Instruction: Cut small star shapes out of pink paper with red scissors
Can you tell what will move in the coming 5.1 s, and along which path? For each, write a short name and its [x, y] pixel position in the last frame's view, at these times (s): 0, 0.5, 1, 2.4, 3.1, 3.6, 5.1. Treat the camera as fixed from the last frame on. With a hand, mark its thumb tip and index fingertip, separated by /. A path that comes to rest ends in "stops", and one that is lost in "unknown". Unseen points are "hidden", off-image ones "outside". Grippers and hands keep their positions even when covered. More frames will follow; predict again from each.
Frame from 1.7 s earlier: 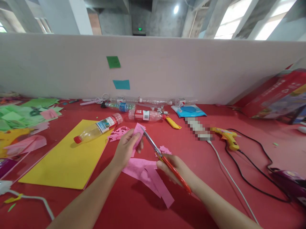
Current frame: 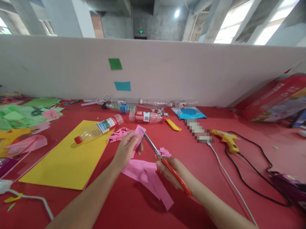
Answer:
red-handled scissors: [163, 160] [164, 159] [163, 161] [161, 159] [168, 151] [191, 143] [161, 162]
pink paper strip: [137, 139] [137, 147] [144, 149] [133, 142] [151, 163] [158, 147] [121, 128]
left hand: [141, 135]/[141, 143] [138, 134]/[137, 139] [140, 135]/[138, 143] [137, 132]/[135, 135] [155, 163]/[156, 165] [142, 136]/[141, 139] [134, 133]/[134, 137]
right hand: [153, 162]/[164, 173] [156, 162]/[165, 174] [153, 162]/[160, 176] [152, 160]/[161, 173] [161, 160]/[166, 165] [174, 146]/[179, 155] [151, 169]/[165, 174]

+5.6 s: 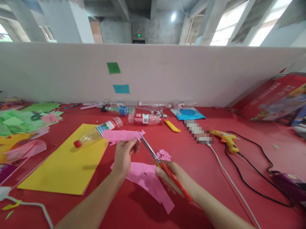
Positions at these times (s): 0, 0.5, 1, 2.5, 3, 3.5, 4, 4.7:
pink paper strip: [121, 135] [122, 135] [123, 135] [124, 141] [126, 146] [126, 146] [129, 148] [123, 132]
left hand: [137, 139]/[138, 145] [138, 140]/[139, 145] [137, 140]/[138, 146] [136, 138]/[137, 145] [136, 140]/[141, 150] [136, 140]/[141, 150] [137, 141]/[144, 154] [134, 135]/[133, 142]

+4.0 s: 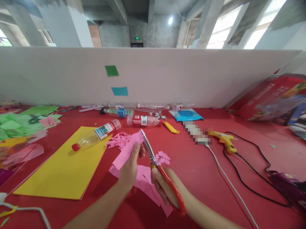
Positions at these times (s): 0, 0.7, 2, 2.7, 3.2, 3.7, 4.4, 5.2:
pink paper strip: [127, 151] [121, 134] [129, 124] [132, 124] [132, 124] [133, 125] [118, 133] [120, 135]
left hand: [136, 144]/[142, 156] [132, 137]/[132, 144] [133, 137]/[133, 145] [131, 136]/[131, 145] [131, 136]/[131, 145] [131, 136]/[131, 145] [133, 141]/[134, 149] [136, 143]/[136, 151]
right hand: [152, 165]/[154, 180] [150, 167]/[156, 180] [151, 171]/[158, 185] [148, 172]/[159, 184] unknown

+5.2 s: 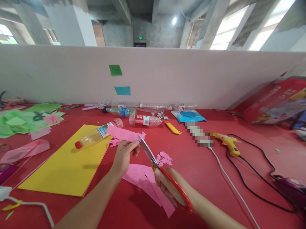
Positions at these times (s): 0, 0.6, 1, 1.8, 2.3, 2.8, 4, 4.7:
pink paper strip: [123, 134] [124, 130] [133, 123] [141, 121] [148, 127] [148, 128] [144, 125] [141, 124]
left hand: [139, 142]/[139, 151] [137, 141]/[136, 149] [131, 136]/[130, 141] [136, 137]/[137, 144] [135, 137]/[134, 146] [134, 136]/[134, 145] [134, 137]/[133, 143] [136, 140]/[133, 146]

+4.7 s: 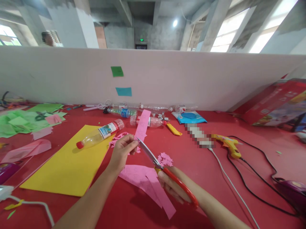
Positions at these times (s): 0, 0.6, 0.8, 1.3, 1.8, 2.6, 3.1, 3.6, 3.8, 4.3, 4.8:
pink paper strip: [142, 125] [138, 125] [138, 126] [144, 126] [151, 134] [151, 130] [151, 145] [152, 150] stops
left hand: [137, 141]/[134, 147] [138, 141]/[135, 149] [138, 141]/[135, 149] [135, 140]/[133, 146] [134, 137]/[134, 142] [136, 137]/[136, 145] [134, 135]/[134, 141] [135, 137]/[134, 143] stops
right hand: [156, 171]/[164, 185] [154, 171]/[160, 188] [152, 171]/[160, 186] [152, 171]/[162, 185] [154, 170]/[163, 183] [151, 172]/[163, 182] [149, 173]/[162, 183] [151, 174]/[162, 186] [151, 173]/[162, 186] stops

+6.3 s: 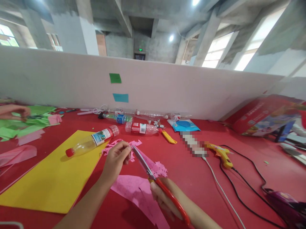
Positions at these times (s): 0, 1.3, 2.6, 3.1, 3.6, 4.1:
pink paper strip: [147, 161] [146, 160] [142, 163] [143, 162] [147, 153] [146, 144]

